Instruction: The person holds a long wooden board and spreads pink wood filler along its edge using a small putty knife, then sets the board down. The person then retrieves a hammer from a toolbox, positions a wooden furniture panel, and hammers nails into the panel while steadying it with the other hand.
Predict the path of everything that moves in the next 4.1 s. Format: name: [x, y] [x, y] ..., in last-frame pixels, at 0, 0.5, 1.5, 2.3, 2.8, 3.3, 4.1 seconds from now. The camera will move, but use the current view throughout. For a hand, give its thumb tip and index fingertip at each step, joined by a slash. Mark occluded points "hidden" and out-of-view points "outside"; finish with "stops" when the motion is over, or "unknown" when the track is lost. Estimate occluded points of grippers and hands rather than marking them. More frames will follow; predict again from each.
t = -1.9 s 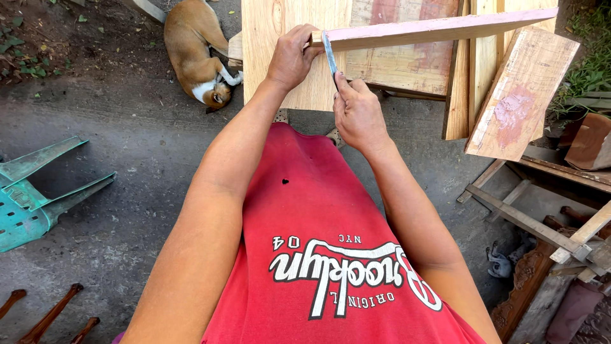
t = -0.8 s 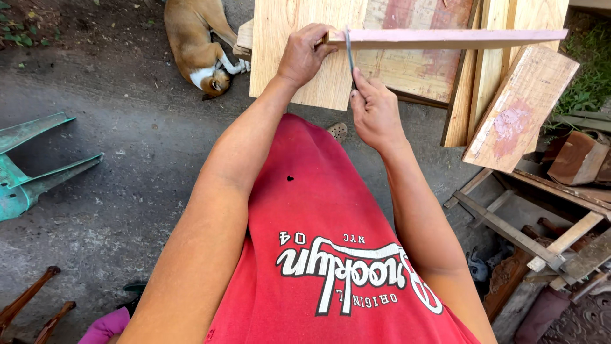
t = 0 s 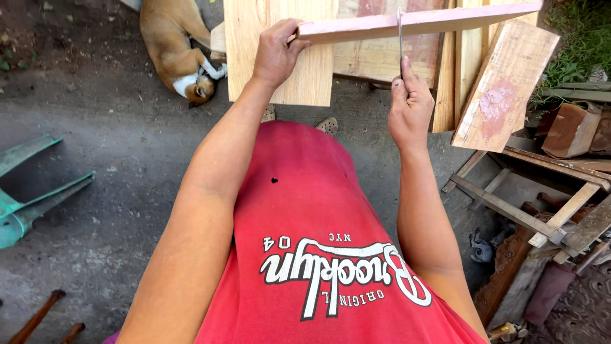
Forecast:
long wooden board with pink filler edge: [418, 22] [403, 27] [383, 30] outside hidden hidden [414, 7]
small metal putty knife: [401, 46] [415, 41] [501, 132] [512, 141] stops
left hand: [313, 38]/[307, 25] [313, 39]/[307, 25] [311, 58]/[304, 38] [339, 58]/[334, 39] unknown
right hand: [398, 79]/[405, 53] [416, 76]/[418, 51] [502, 147]/[499, 143] [490, 162]/[496, 155] [369, 238]/[370, 232] [369, 239]/[370, 232] [430, 161]/[426, 151]

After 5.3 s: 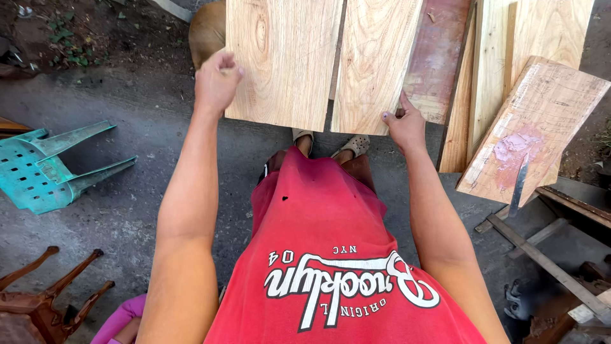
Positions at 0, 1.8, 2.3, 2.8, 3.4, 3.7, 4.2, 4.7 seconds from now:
long wooden board with pink filler edge: [375, 55] [354, 80] [354, 77] [362, 69] [366, 71] [353, 85] [376, 59] [376, 59]
wide pale wooden board: [283, 55] hidden [280, 69] [285, 61] [289, 61] [283, 44] [275, 19] outside
right hand: [384, 112]/[403, 87] [360, 73]/[400, 41] [359, 71]/[412, 41] [361, 75]/[412, 53] [365, 72]/[424, 42] [366, 72]/[416, 42] [362, 135]/[404, 111] [395, 204]/[410, 201]

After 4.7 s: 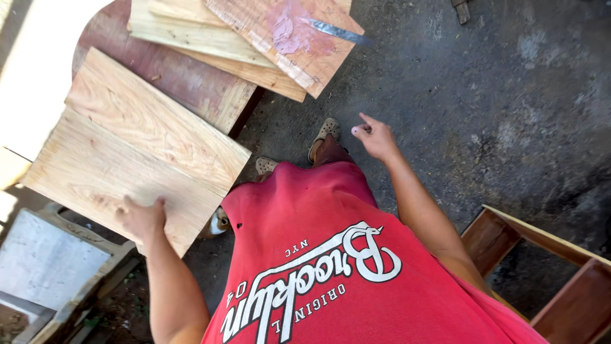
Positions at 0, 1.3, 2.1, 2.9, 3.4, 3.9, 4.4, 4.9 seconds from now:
small metal putty knife: [334, 31] [334, 31] [334, 31] [346, 39] [354, 70] [376, 82] [503, 91] outside
stack of boards topped with filler mixing board: [258, 33] [258, 33] outside outside [307, 18] [340, 7] outside outside
left hand: [166, 199]/[124, 197] outside outside [221, 100]/[247, 108] [232, 98]/[254, 97] [251, 69]/[260, 67] outside/[405, 9] outside/[572, 28]
right hand: [352, 128]/[360, 111] outside [372, 65]/[346, 75] outside/[302, 32] [344, 21]/[316, 51] [371, 37]/[345, 48] [525, 56]/[485, 49] outside/[598, 106]

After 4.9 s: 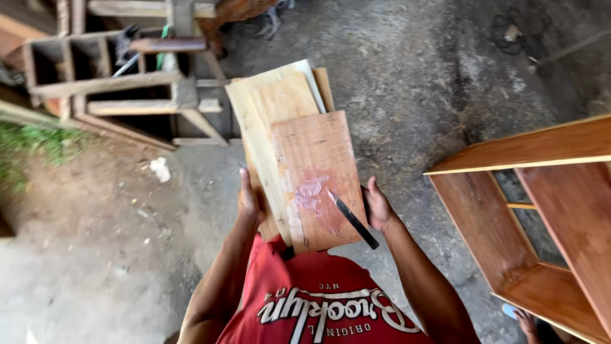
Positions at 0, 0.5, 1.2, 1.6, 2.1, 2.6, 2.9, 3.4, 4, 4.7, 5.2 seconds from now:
small metal putty knife: [353, 220] [384, 103] outside outside outside stops
stack of boards topped with filler mixing board: [298, 162] [339, 77] outside outside outside outside stops
left hand: [242, 170]/[262, 171] [292, 51]/[308, 65] outside outside outside outside outside outside [332, 94]/[329, 63] [252, 94]/[224, 82] [206, 140]/[202, 134]
right hand: [373, 175]/[342, 182] [404, 93]/[370, 100] outside outside outside outside outside outside [357, 1]/[309, 12] [215, 9]/[176, 49] [175, 111]/[173, 127]

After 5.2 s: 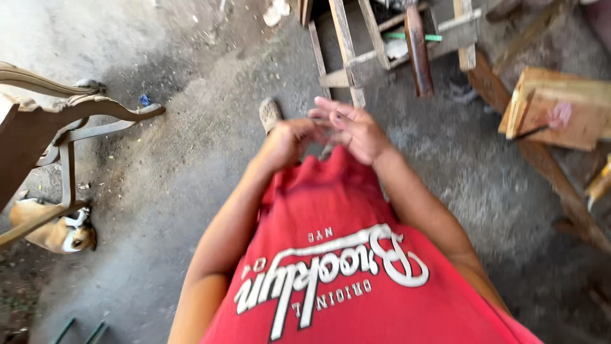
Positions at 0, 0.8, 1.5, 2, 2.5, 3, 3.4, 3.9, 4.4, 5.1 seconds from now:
claw hammer with brown handle: [416, 43] [400, 44] [393, 62] [392, 60] [392, 58] [390, 57] [392, 57] [393, 56] [393, 55] [388, 57]
left hand: [315, 139]/[320, 133] outside outside outside/[351, 5] outside outside outside outside outside outside
right hand: [337, 109]/[320, 96] [394, 87]/[410, 80] [387, 106]/[398, 101] [386, 104]/[396, 95] [386, 101]/[394, 90] [383, 100]/[389, 88] [383, 99]/[390, 84] [385, 101]/[390, 85] [385, 100]/[391, 86] [380, 102]/[386, 87]

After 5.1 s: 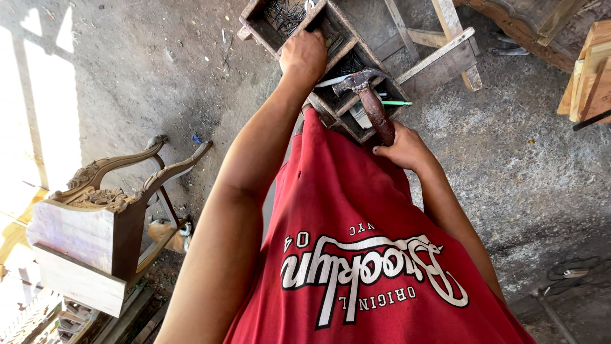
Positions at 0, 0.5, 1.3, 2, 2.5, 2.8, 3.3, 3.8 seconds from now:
claw hammer with brown handle: [373, 105] [372, 107] [376, 106] [390, 80] [242, 155] [182, 185] [108, 223] [92, 220]
left hand: [315, 29]/[309, 49] [303, 56]/[305, 51] [326, 28]/[323, 37] [261, 193]/[260, 187] [258, 271]/[260, 267] [268, 274]/[274, 269] [217, 278]/[219, 275] [162, 295]/[163, 295]
right hand: [375, 152]/[383, 126] [374, 153]/[382, 129] [378, 146]/[388, 121] [392, 100]/[399, 90] unknown

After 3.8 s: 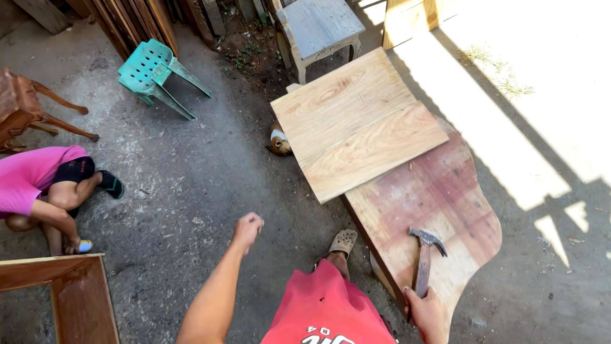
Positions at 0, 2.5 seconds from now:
claw hammer with brown handle: [423, 268] [430, 286]
right hand: [406, 289]/[414, 296] [448, 264]/[479, 258]

